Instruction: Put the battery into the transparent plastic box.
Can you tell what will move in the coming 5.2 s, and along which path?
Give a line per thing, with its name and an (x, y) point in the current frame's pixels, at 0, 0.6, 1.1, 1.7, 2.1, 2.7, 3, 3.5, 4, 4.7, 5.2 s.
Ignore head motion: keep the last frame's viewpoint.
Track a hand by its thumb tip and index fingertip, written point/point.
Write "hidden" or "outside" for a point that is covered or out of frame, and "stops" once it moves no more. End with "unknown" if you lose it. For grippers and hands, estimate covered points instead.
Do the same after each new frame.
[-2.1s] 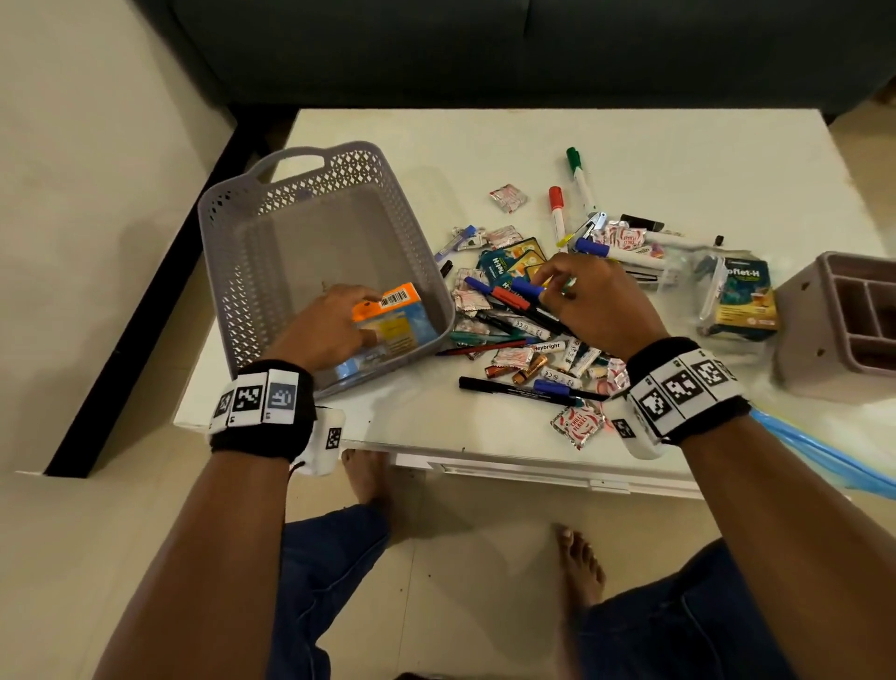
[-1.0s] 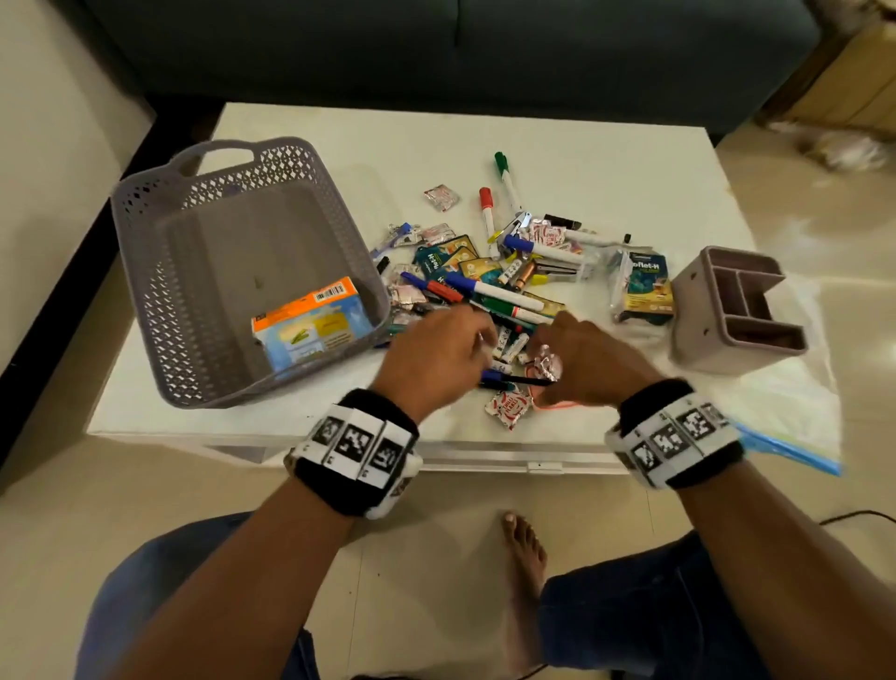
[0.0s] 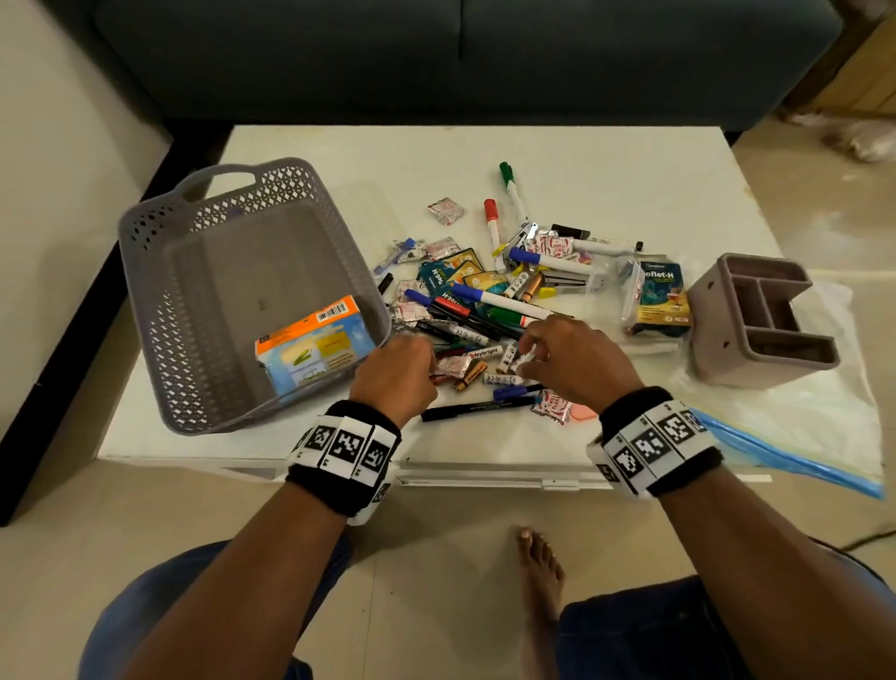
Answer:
small transparent plastic box: (605, 289) (605, 289) (605, 289) (605, 289) (605, 289) (605, 289) (605, 289) (605, 289) (616, 273) (600, 295) (592, 285)
black marker pen: (476, 408) (476, 408) (476, 408) (476, 408) (476, 408) (476, 408) (478, 423) (482, 446) (485, 467) (473, 460) (518, 392)
dark pen with blue cap: (515, 391) (515, 391) (515, 391) (515, 391) (515, 391) (515, 391) (585, 377) (566, 384) (550, 384) (478, 398) (478, 398)
left hand: (431, 383)/(432, 365) (426, 342)/(440, 343) (383, 351)/(377, 335) (377, 310)/(380, 305) (400, 322)/(404, 321) (513, 359)/(519, 353) (551, 402)/(558, 380) (516, 460)/(548, 403) (489, 426)/(536, 405) (501, 451)/(522, 410) (479, 408)/(500, 404)
right hand: (519, 368)/(521, 355) (570, 304)/(573, 298) (479, 279)/(475, 234) (592, 271)/(585, 258) (618, 343)/(623, 342) (724, 371)/(734, 323) (755, 348)/(760, 327) (618, 390)/(637, 374) (606, 346)/(604, 314) (585, 334)/(575, 324) (537, 324)/(561, 311)

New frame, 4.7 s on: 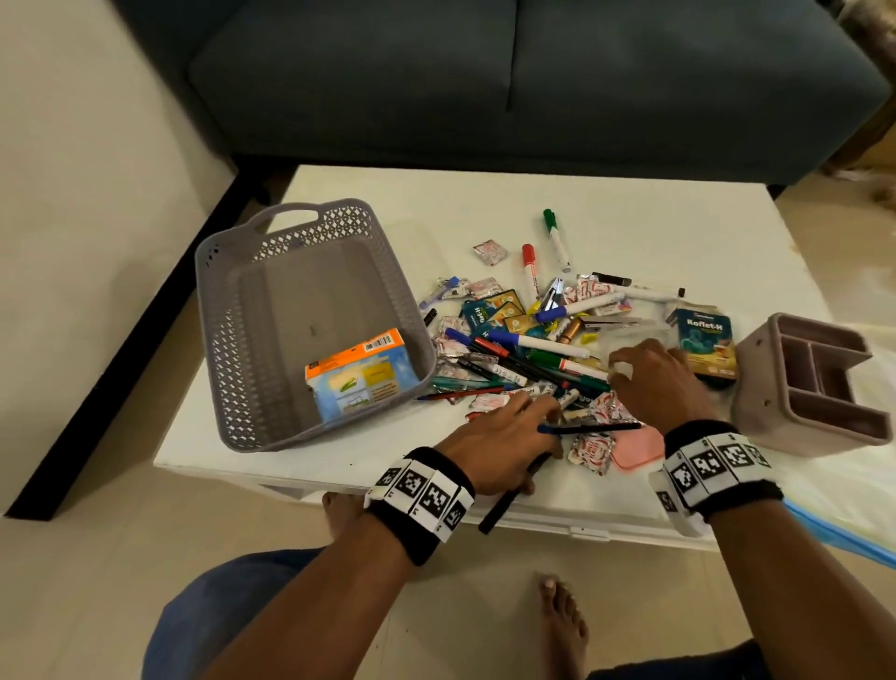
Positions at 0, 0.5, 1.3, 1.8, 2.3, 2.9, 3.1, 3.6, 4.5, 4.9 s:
small transparent plastic box: (633, 339) (624, 330) (424, 451) (438, 449) (449, 441) (450, 437) (449, 435) (448, 440) (468, 442) (472, 442)
black marker pen: (508, 499) (559, 434) (520, 449) stops
copper and black battery: (494, 413) (494, 413) (494, 413) (494, 413) (480, 407) (464, 401) (454, 399) (460, 416) (471, 448) (471, 448)
left hand: (532, 491)/(555, 451) (513, 446)/(532, 443) (418, 441)/(430, 422) (407, 460)/(432, 425) (426, 454)/(440, 424) (433, 450)/(442, 417) (431, 450)/(442, 414) (417, 449)/(432, 403) (470, 460)/(460, 445) (466, 439)/(473, 428)
right hand: (619, 379)/(609, 368) (572, 367)/(595, 355) (428, 473)/(426, 456) (510, 393)/(499, 380) (511, 407)/(507, 393) (487, 402)/(484, 395) (468, 408)/(460, 387) (475, 390)/(458, 386) (530, 403)/(512, 381) (522, 390)/(505, 383)

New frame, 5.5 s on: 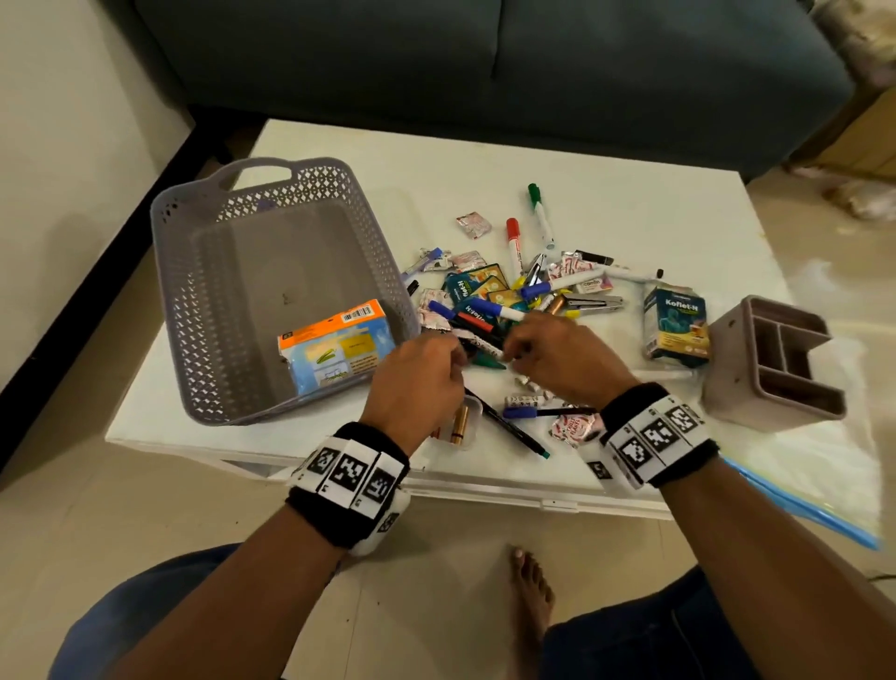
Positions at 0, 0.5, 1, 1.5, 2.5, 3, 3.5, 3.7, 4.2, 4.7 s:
white battery: (521, 376) hidden hidden hidden (425, 419) hidden hidden hidden hidden hidden
left hand: (454, 364)/(464, 361) (531, 400)/(525, 378) (536, 377)/(525, 369) (433, 414)/(420, 406) (413, 366)/(414, 364) (462, 434)/(447, 413) (457, 422)/(458, 410) (451, 419)/(455, 406) (437, 406)/(434, 396) (442, 413)/(427, 397)
right hand: (508, 367)/(504, 363) (554, 387)/(541, 359) (550, 379)/(546, 358) (539, 381)/(525, 350) (462, 414)/(440, 408) (469, 422)/(448, 417) (557, 382)/(537, 384) (560, 376)/(542, 379) (557, 394)/(542, 394) (471, 398)/(461, 388)

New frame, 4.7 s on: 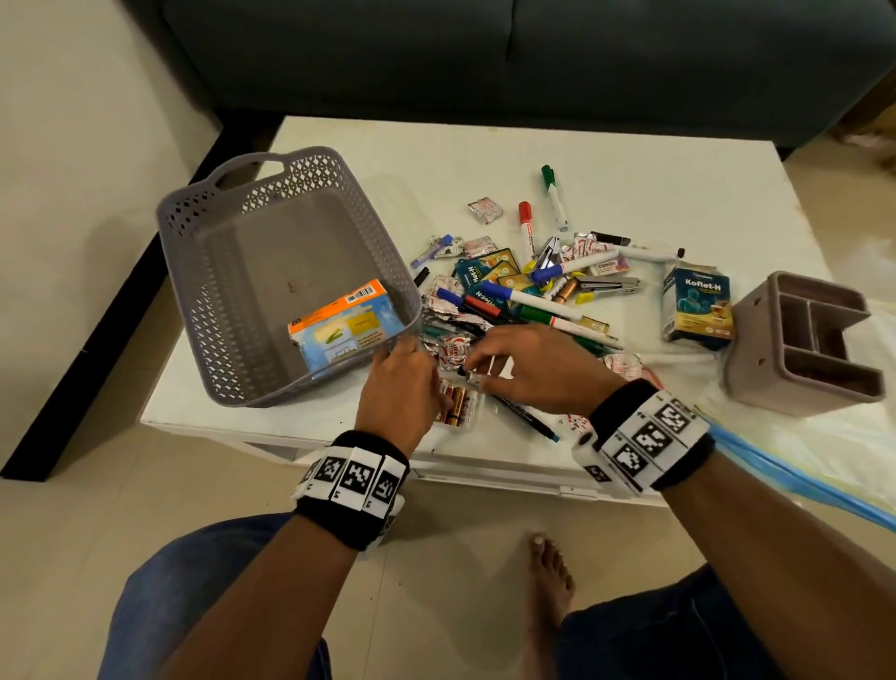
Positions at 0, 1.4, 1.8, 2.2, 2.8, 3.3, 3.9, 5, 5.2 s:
small transparent plastic box: (456, 402) (449, 406) (455, 401) (456, 403) (455, 408) (455, 403) (456, 401) (415, 390) (415, 390)
left hand: (448, 397)/(434, 381) (421, 390)/(426, 376) (421, 380)/(427, 371) (442, 400)/(441, 389) (441, 391)/(432, 377) (439, 368)/(440, 338) (446, 376)/(460, 347) (502, 382)/(512, 377) (501, 370)/(508, 366)
right hand: (474, 381)/(465, 371) (462, 396)/(457, 392) (508, 335)/(503, 324) (494, 338)/(493, 326) (451, 399)/(471, 388) (493, 339)/(491, 322) (553, 319)/(545, 327) (551, 294)/(557, 284) (538, 295)/(552, 288)

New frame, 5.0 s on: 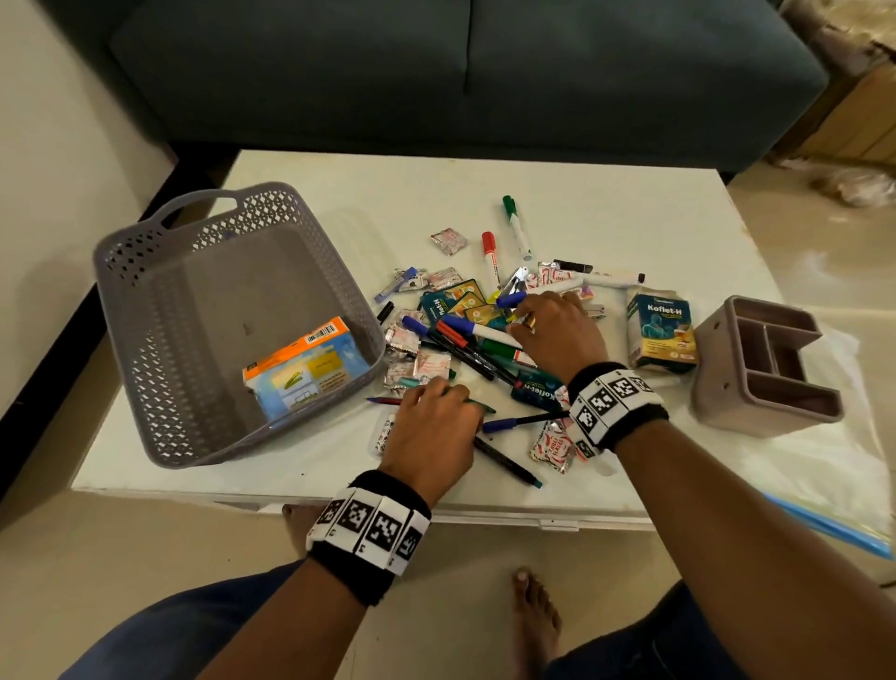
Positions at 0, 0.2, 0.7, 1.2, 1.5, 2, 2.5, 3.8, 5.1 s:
small transparent plastic box: (382, 435) (382, 435) (404, 440) (426, 445) (432, 443) (413, 443) (410, 446) (398, 448) (434, 453)
white battery: hidden hidden hidden (519, 334) (518, 335) (424, 378) (327, 446) (338, 440) (449, 507)
left hand: (472, 420)/(482, 414) (470, 408)/(477, 402) (467, 432)/(470, 393) (422, 472)/(434, 417) (439, 431)/(440, 405) (400, 399)/(397, 395) (395, 442)/(378, 408) (380, 446)/(378, 400) (434, 496)/(424, 411)
right hand: (516, 325)/(522, 314) (504, 326)/(517, 319) (506, 328)/(518, 318) (529, 339)/(517, 329) (526, 343)/(528, 329) (464, 354)/(458, 349) (401, 424)/(395, 404) (392, 424)/(395, 421) (507, 417)/(496, 420)

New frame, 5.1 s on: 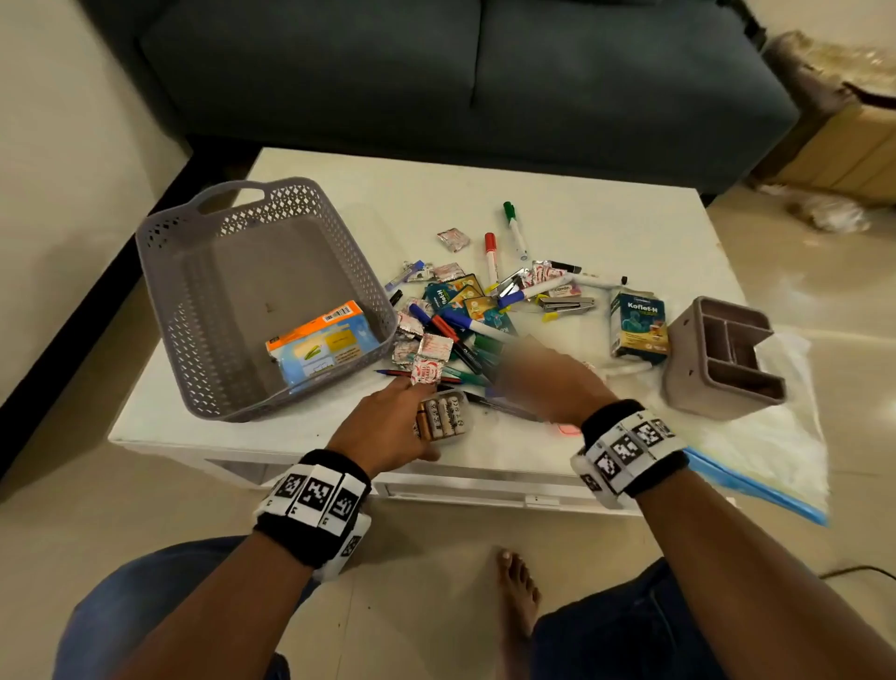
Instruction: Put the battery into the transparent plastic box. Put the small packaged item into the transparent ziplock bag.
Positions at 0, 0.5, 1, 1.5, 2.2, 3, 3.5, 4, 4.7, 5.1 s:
small transparent plastic box: (442, 416) (476, 417) (479, 416) (476, 418) (468, 426) (480, 424) (480, 422) (501, 439) (596, 445) (619, 445)
pink plastic lid: (567, 428) (567, 428) (588, 417) (589, 359) (466, 408) (479, 414) (484, 411) (511, 430) (618, 433) (642, 432)
left hand: (441, 454)/(434, 383) (480, 444)/(471, 382) (477, 451)/(473, 379) (475, 419)/(468, 378) (461, 433)/(455, 389) (464, 438)/(459, 387) (461, 436)/(458, 380) (505, 472)/(475, 426) (592, 477)/(585, 408) (623, 482)/(604, 410)
right hand: (507, 390)/(497, 393) (588, 393)/(614, 375) (569, 421)/(596, 361) (575, 362)/(569, 332) (482, 397)/(477, 368) (490, 414)/(500, 404) (493, 428)/(505, 406) (523, 446)/(524, 419) (601, 428)/(600, 413) (623, 407)/(626, 413)

